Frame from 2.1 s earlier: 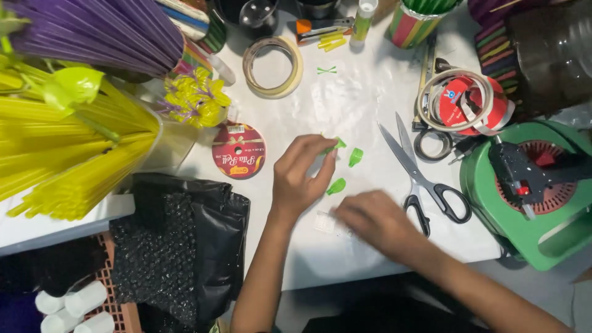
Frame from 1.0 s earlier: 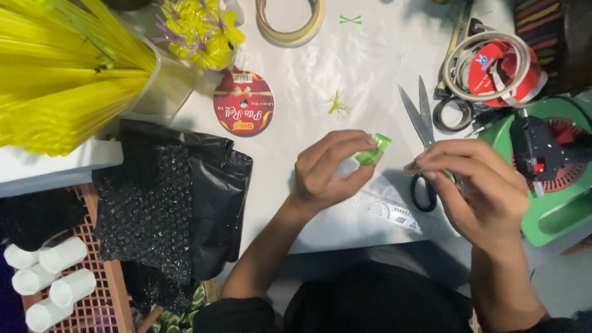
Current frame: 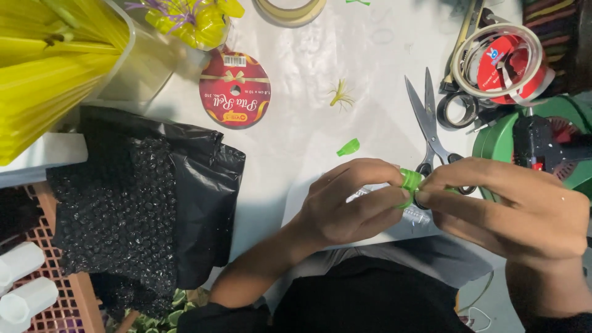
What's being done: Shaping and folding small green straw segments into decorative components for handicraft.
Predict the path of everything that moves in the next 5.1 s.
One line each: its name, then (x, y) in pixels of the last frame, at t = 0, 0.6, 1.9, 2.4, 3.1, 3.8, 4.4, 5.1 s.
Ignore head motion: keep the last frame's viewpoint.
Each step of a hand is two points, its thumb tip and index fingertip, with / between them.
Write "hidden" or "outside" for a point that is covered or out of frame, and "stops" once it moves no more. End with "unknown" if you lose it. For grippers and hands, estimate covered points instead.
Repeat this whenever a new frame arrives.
green straw flower with curled petals: (410, 184) (396, 167) (419, 201) (417, 185) (414, 185) (416, 193) (413, 197) (403, 181)
green straw petal piece: (450, 191) (440, 173) (434, 212) (465, 216) (466, 205) (466, 193) hidden hidden
left hand: (402, 194)/(404, 191) (403, 193)/(402, 169) (406, 212)/(410, 202) (406, 204)/(415, 190) (410, 207)/(409, 191) (410, 210)/(400, 187) (403, 201)/(397, 184) (390, 185)/(376, 180)
right hand: (434, 210)/(426, 198) (451, 173)/(444, 176) (423, 215)/(431, 203) (430, 205)/(433, 197) (428, 202)/(428, 194) (418, 212)/(421, 185) (440, 197)/(426, 188) (422, 185)/(420, 180)

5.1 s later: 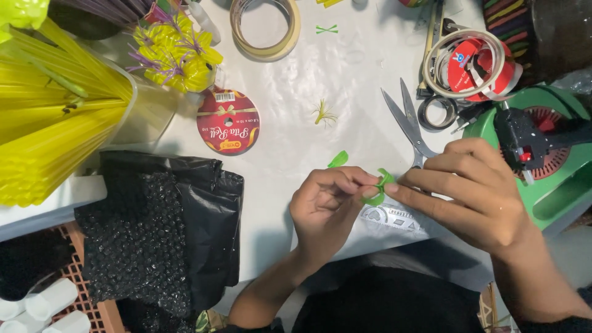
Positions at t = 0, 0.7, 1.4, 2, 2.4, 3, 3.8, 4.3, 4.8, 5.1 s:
green straw flower with curled petals: (380, 187) (370, 184) (360, 184) (374, 184) (371, 181) (370, 180) (377, 179) stops
green straw petal piece: hidden hidden (376, 180) (389, 178) (386, 175) (384, 173) hidden hidden hidden hidden
left hand: (369, 191)/(355, 189) (360, 188)/(333, 202) (350, 187)/(323, 204) (362, 188)/(333, 200) (359, 184)/(332, 201) (360, 185)/(331, 198) (364, 186)/(337, 204) (367, 189)/(339, 206) (362, 184)/(338, 197) (365, 187)/(338, 200)
right hand: (397, 189)/(392, 184) (389, 187)/(386, 183) (371, 192)/(381, 185) (401, 185)/(387, 181) (394, 191)/(385, 178) (390, 185)/(387, 179) (407, 177)/(391, 174) (397, 184)/(387, 181) (392, 188)/(397, 182) (401, 187)/(401, 185)

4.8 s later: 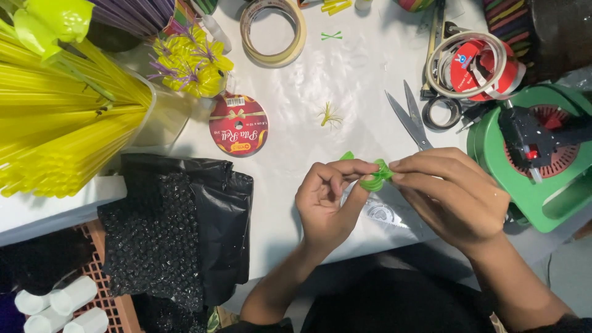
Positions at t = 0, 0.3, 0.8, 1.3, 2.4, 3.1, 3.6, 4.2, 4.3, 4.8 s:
green straw flower with curled petals: (376, 176) (378, 178) (377, 180) (375, 178) (378, 168) (375, 165) (368, 161) stops
green straw petal piece: hidden hidden hidden (403, 177) (394, 166) (394, 159) (388, 157) (395, 159) stops
left hand: (364, 181)/(341, 194) (367, 184)/(342, 197) (368, 184)/(342, 196) (369, 185)/(346, 190) (375, 177)/(349, 182) (372, 174)/(348, 181) (365, 170)/(343, 177) (370, 172)/(344, 179) stops
right hand: (393, 184)/(397, 178) (400, 182)/(400, 180) (401, 191)/(398, 185) (396, 187)/(402, 165) (400, 155)/(399, 167) (411, 145)/(392, 160) (390, 162)/(390, 148) (384, 160)/(385, 151) (383, 157)/(386, 151) (386, 163)/(384, 155)

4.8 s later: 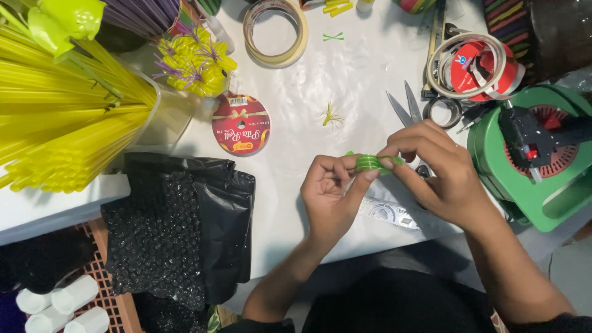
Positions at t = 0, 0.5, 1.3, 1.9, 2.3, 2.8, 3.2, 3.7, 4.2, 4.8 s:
green straw flower with curled petals: (369, 164) (369, 164) (372, 164) (369, 166) (367, 166) (363, 166) (368, 167) (367, 167) (369, 165) (374, 175)
green straw petal piece: (396, 161) (396, 161) (399, 161) (396, 163) (385, 165) (388, 156) (386, 164) (387, 159) (383, 152) (380, 155)
right hand: (387, 162)/(385, 154) (384, 162)/(385, 156) (388, 164)/(389, 156) (384, 164)/(386, 160) (384, 166)/(383, 161) (382, 157)/(380, 165) (391, 149)/(387, 166) (388, 138)/(381, 165) (388, 152)/(380, 150) (382, 162)/(381, 164)

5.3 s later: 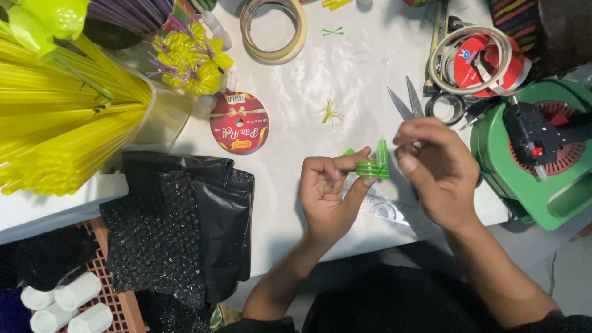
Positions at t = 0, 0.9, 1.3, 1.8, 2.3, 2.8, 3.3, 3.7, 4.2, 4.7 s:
green straw flower with curled petals: (372, 169) (371, 174) (374, 168) (369, 170) (379, 167) (380, 166) (384, 172) (383, 172) (376, 168) (377, 170)
green straw petal piece: (382, 153) (376, 158) (384, 153) (380, 164) (398, 163) (397, 157) (400, 165) (397, 167) (389, 166) hidden
left hand: (373, 179)/(340, 179) (373, 180)/(342, 186) (374, 178)/(339, 172) (371, 176)/(372, 163) (378, 175)/(355, 168) (365, 175)/(374, 164) (376, 178)/(375, 171) (377, 178)/(375, 173) (366, 172)/(368, 169) (369, 173)/(371, 166)
right hand: (403, 154)/(405, 125) (383, 165)/(377, 155) (396, 163)/(399, 121) (375, 177)/(380, 144) (394, 173)/(406, 150) (394, 168)/(409, 145) (393, 180)/(404, 166) (391, 179)/(402, 165) (416, 159)/(414, 152) (390, 174)/(389, 166)

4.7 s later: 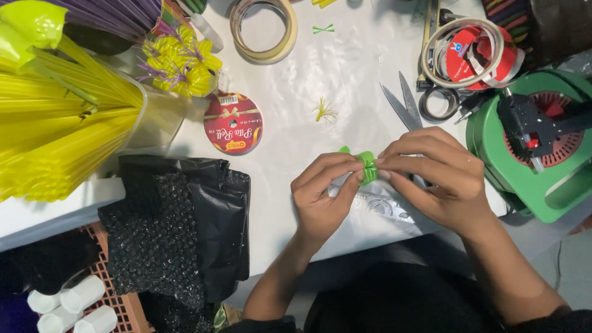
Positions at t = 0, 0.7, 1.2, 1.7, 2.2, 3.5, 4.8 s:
green straw flower with curled petals: (367, 167) (360, 163) (310, 156) (326, 175) (351, 203) (370, 199) (378, 184)
green straw petal piece: hidden hidden (321, 152) (340, 173) (364, 197) hidden hidden
clear plastic ruler: (375, 204) (375, 204) (375, 204) (383, 211) (388, 236) (393, 208) (395, 185)
left hand: (360, 171)/(362, 164) (350, 166)/(352, 160) (304, 163)/(304, 156) (325, 177)/(326, 172) (353, 194)/(345, 199) (365, 204)/(360, 204) (376, 198)/(381, 187)
right hand: (380, 171)/(379, 163) (384, 169)/(386, 161) (415, 153)/(418, 142) (344, 208)/(354, 188) (386, 206)/(355, 160) (381, 202)/(378, 167) (390, 190)/(379, 159)

